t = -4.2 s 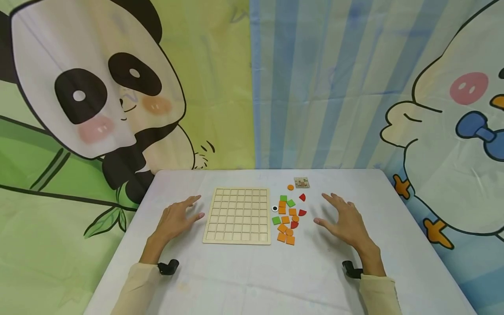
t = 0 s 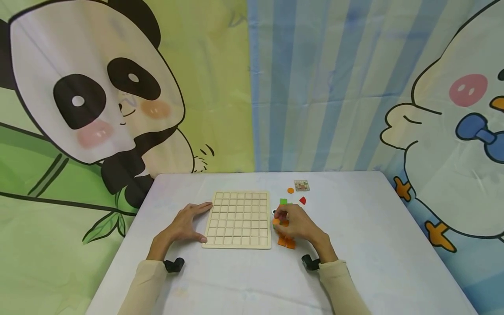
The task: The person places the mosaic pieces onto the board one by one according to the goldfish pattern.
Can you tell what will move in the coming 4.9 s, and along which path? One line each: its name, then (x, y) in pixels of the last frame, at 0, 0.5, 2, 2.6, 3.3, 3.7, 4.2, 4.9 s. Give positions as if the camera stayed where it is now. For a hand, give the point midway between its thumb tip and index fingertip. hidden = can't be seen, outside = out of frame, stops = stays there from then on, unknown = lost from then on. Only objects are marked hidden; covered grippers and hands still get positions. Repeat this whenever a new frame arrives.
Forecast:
orange round mosaic piece: (276, 221) (258, 222) (223, 222) (215, 223) stops
right hand: (274, 225) (255, 226) (219, 224) (210, 224) (210, 224) (211, 223) (219, 220) (264, 218)

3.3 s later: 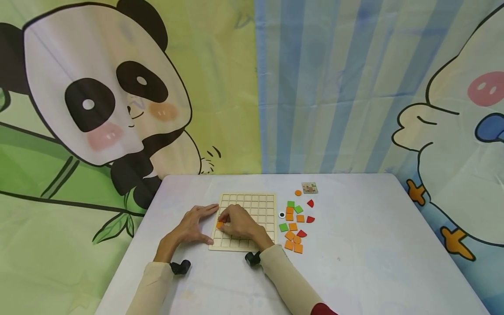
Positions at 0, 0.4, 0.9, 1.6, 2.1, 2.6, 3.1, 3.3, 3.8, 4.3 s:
right hand: (216, 226) (217, 225) (226, 222) (270, 221) (295, 236) (297, 242) (301, 246) (300, 247) (299, 242) (294, 237)

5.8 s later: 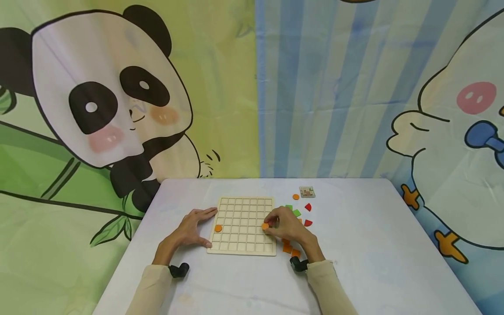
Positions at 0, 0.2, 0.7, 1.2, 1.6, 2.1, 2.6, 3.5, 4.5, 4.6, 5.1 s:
orange round mosaic piece: (265, 226) (262, 226) (252, 221) (243, 218) (238, 216) (229, 214) (224, 215) stops
right hand: (263, 230) (259, 229) (249, 223) (240, 221) (234, 218) (226, 215) (221, 216) (220, 213) (238, 200) (243, 199) (274, 193)

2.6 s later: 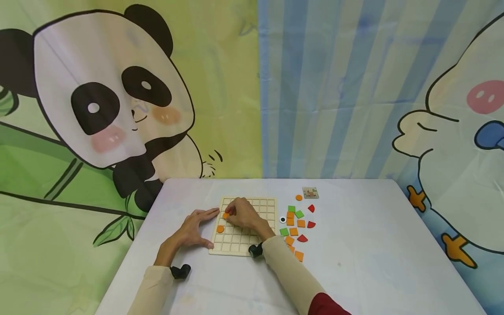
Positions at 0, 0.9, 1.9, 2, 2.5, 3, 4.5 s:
right hand: (223, 217) (222, 213) (240, 201) (245, 200) (276, 194) (298, 197) (297, 201)

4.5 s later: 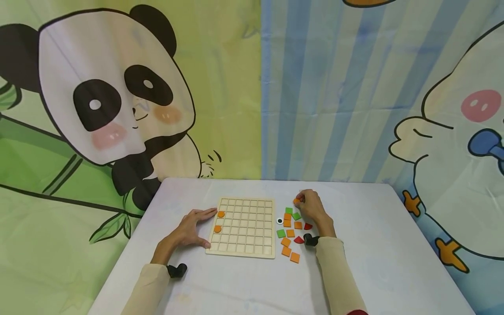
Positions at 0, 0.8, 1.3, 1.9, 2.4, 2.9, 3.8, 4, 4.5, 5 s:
orange round mosaic piece: (297, 201) (291, 201) (280, 207) (263, 216) (248, 226) (239, 230) (228, 237) stops
right hand: (295, 203) (288, 203) (278, 209) (259, 218) (245, 227) (236, 232) (224, 238) stops

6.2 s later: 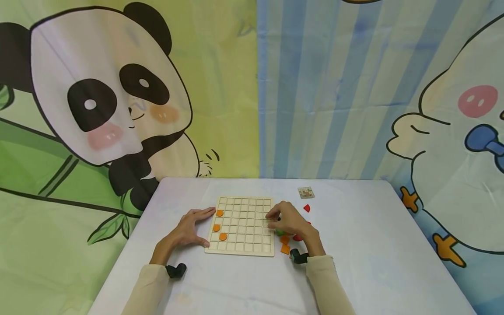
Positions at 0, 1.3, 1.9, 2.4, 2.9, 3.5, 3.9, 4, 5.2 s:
red quarter-circle mosaic piece: (298, 238) (298, 238) (296, 236) (288, 235) (278, 234) (262, 234) (259, 235) (258, 236) (246, 238)
right hand: (265, 224) (296, 240) (294, 238) (286, 238) (277, 239) (261, 239) (257, 240) (256, 241) (244, 244)

